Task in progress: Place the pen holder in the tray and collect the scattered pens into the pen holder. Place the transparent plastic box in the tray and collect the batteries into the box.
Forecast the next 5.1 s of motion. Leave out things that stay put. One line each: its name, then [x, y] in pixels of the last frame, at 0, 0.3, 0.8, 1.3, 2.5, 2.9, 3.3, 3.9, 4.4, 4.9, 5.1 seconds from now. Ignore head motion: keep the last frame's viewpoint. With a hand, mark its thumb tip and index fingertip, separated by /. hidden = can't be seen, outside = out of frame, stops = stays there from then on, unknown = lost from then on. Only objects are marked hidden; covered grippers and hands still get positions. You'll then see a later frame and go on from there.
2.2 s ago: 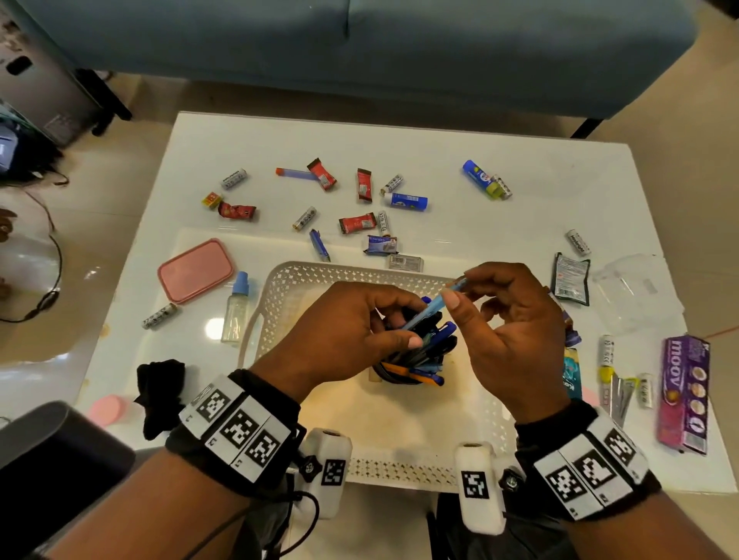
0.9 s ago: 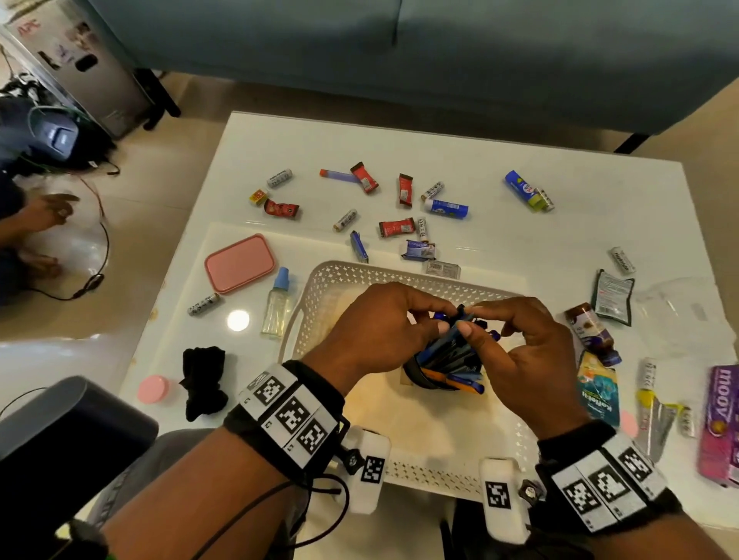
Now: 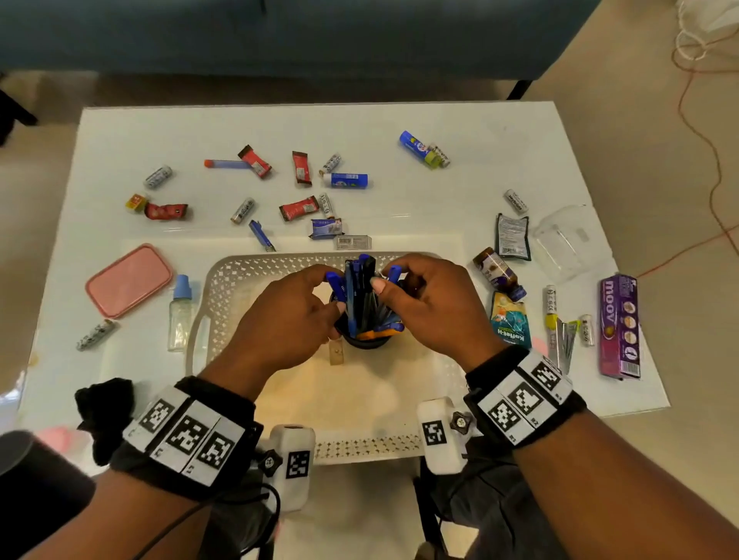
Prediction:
black mesh pen holder with pens: [367, 318] [367, 314] [360, 311] [362, 308] [403, 296] [411, 295] stops
transparent plastic box: [569, 241] [569, 241] [569, 241] [569, 241] [569, 241] [569, 241] [569, 241] [569, 236] [486, 161] [327, 341] [336, 352]
left hand: [344, 301]/[350, 279] [349, 304]/[346, 273] [347, 310]/[345, 267] [345, 275]/[349, 250] [358, 292]/[378, 267] [366, 304]/[391, 290] [376, 305]/[390, 290] [375, 308]/[379, 292] [352, 279]/[356, 280] [286, 328]/[293, 327] [300, 358]/[305, 334]
right hand: [377, 277]/[386, 280] [386, 276]/[391, 275] [379, 310]/[374, 264] [375, 286]/[372, 259] [440, 287]/[429, 281] [442, 282]/[435, 265] [443, 269]/[444, 260] [533, 261]/[552, 259] [507, 194]/[503, 203] [351, 392]/[365, 371] [361, 418]/[365, 394]

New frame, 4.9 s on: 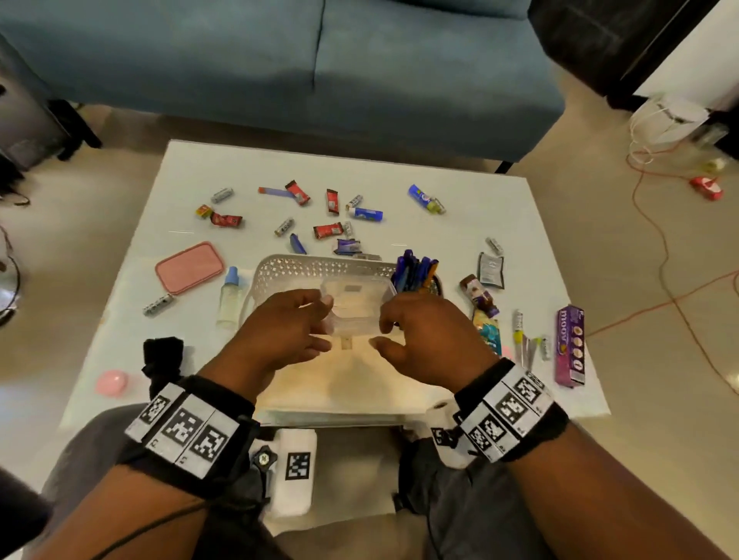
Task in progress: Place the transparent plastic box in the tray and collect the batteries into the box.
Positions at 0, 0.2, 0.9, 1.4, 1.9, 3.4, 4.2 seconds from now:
transparent plastic box: [357, 304] [358, 320] [362, 353] stops
white battery: [518, 320] [518, 320] [518, 319] [517, 319] [558, 306] [365, 318] [352, 355]
white battery: [545, 348] [545, 348] hidden hidden hidden [369, 321] [387, 331]
left hand: [332, 290]/[332, 295] [332, 320]/[335, 308] [355, 319]/[328, 312] [369, 308]/[358, 305] [368, 304]/[359, 299] [388, 348]/[380, 305] [362, 380]/[358, 339]
right hand: [371, 339]/[380, 329] [372, 368]/[375, 354] [450, 299]/[459, 308] [515, 319]/[528, 324] [554, 310]/[555, 286] [363, 334]/[370, 342] [378, 344]/[377, 336]

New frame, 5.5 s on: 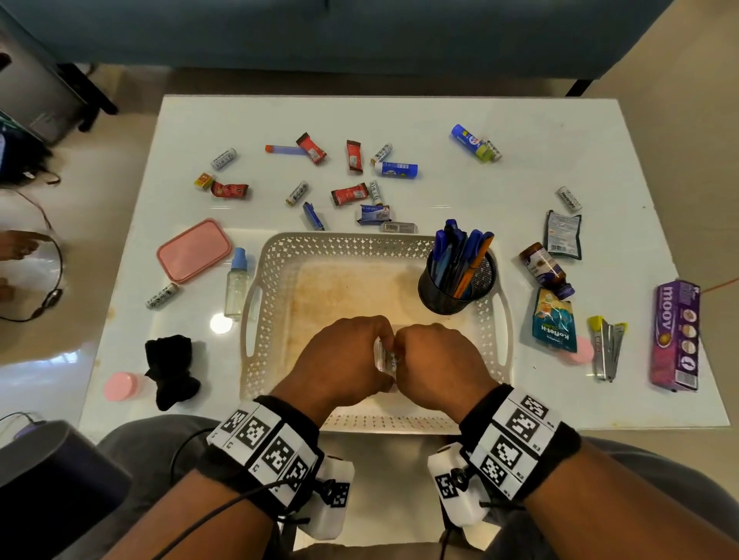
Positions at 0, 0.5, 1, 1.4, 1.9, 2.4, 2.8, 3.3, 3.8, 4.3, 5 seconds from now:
white battery: [298, 193] [298, 193] [301, 189] hidden hidden hidden [371, 267] [384, 291] [378, 285] [386, 294] [398, 307]
white battery: [375, 193] [375, 193] [375, 193] [375, 193] [386, 202] [398, 201] [402, 313] [405, 334] [402, 342] [398, 351] hidden
left hand: [396, 389]/[388, 351] [390, 310]/[377, 283] [307, 198]/[279, 190] [338, 158]/[326, 155] [397, 195]/[368, 176] [411, 184]/[388, 173] [405, 285]/[376, 302] [420, 309]/[393, 319] [418, 298]/[389, 302] [403, 294]/[392, 305] [412, 306]/[408, 272]
right hand: [393, 365]/[395, 352] [387, 326]/[386, 315] [387, 329]/[382, 315] [383, 332]/[379, 319] [386, 331]/[383, 315] [392, 321]/[391, 308] [407, 304]/[396, 314] [409, 331]/[397, 320] [401, 343]/[407, 343] [396, 338]/[403, 334] [388, 353]/[381, 301]

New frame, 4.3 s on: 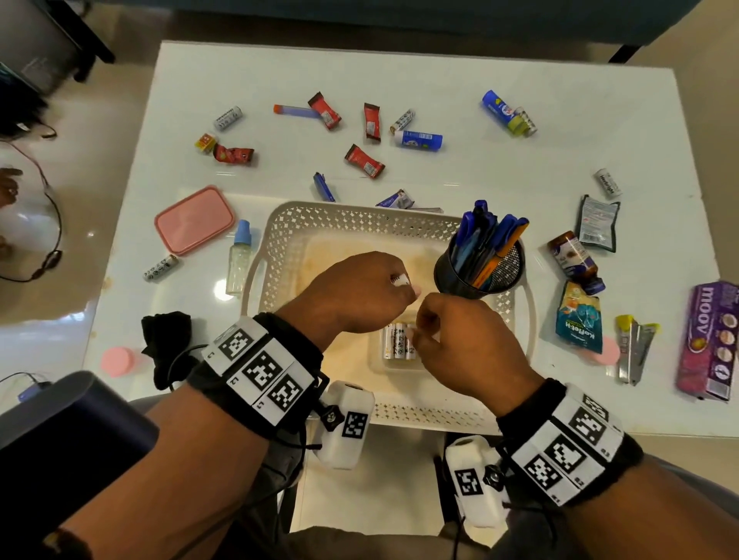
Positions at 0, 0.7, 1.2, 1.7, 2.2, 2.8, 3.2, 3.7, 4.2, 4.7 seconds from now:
white battery: [401, 281] [413, 295] [413, 300] [429, 334] [427, 341] stops
white battery: [403, 120] [403, 120] [403, 120] [403, 120] [403, 120] [403, 120] [403, 120] [403, 120] [415, 117] [437, 113]
white battery: [607, 182] [607, 182] [607, 182] [607, 182] [607, 182] [607, 182] [607, 182] [607, 182] [599, 178] [634, 118]
left hand: [421, 283]/[408, 293] [431, 296]/[426, 257] [437, 310]/[432, 299] [418, 316]/[417, 280] [417, 317]/[418, 282] [422, 310]/[419, 282] [427, 309]/[421, 286] [459, 105]/[422, 104] [400, 129]/[393, 107] [442, 92]/[417, 126]
right hand: [410, 329]/[418, 325] [401, 346]/[396, 289] [397, 340]/[407, 298] [433, 354]/[432, 322] [431, 358]/[438, 342] [429, 352]/[413, 324] [422, 346]/[420, 328] [628, 174]/[639, 194] [593, 192]/[621, 193] [621, 129]/[624, 150]

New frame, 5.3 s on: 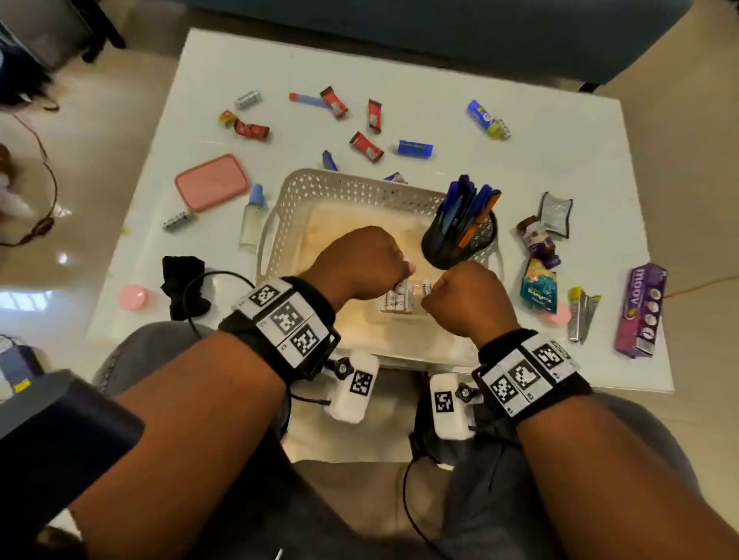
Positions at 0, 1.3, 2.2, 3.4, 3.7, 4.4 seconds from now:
left hand: [415, 263]/[393, 285] [423, 266]/[408, 277] [411, 262]/[399, 255] [421, 236]/[401, 233] [425, 222]/[402, 224] [351, 127]/[343, 143]
right hand: [430, 300]/[440, 305] [416, 297]/[407, 262] [428, 303]/[426, 280] [427, 306]/[427, 294] [421, 299]/[425, 274] [499, 139]/[502, 125]

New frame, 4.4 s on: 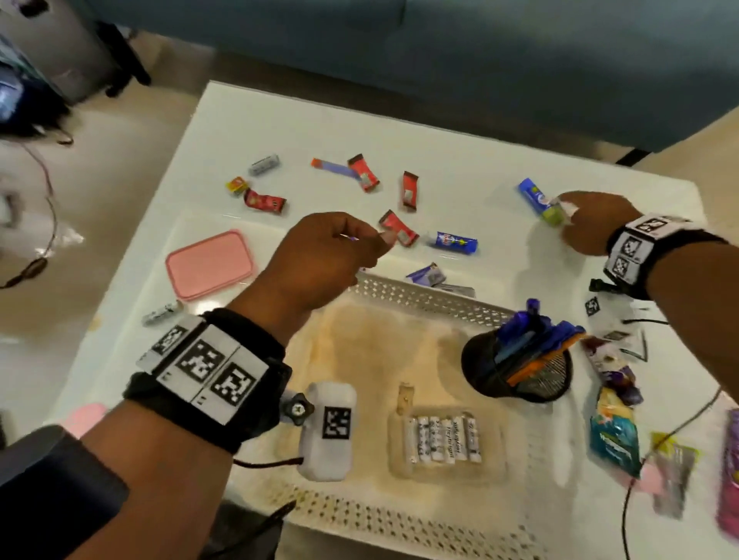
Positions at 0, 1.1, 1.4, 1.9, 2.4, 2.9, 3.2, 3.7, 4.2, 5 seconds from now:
white battery: [566, 211] [568, 375] [566, 392] [551, 470] [491, 454] [477, 444] stops
white battery: [264, 165] [271, 157] [288, 127] [448, 434] [468, 432] [455, 430] [452, 427] [459, 429] hidden hidden
left hand: [389, 230]/[377, 243] [276, 157]/[251, 161] [286, 131]/[262, 128] [452, 455]/[451, 477] [470, 450]/[442, 451] [463, 445]/[432, 445] [455, 440]/[431, 440] [458, 432]/[443, 438] [424, 425]/[383, 409] [422, 412]/[410, 400]
right hand: [558, 227]/[560, 208] [568, 379]/[552, 359] [560, 372]/[553, 353] [530, 460]/[537, 426] [494, 454]/[505, 459] [478, 439]/[485, 437] [474, 442]/[479, 436] [453, 462]/[459, 409] [468, 457]/[470, 427] [477, 440]/[480, 431]

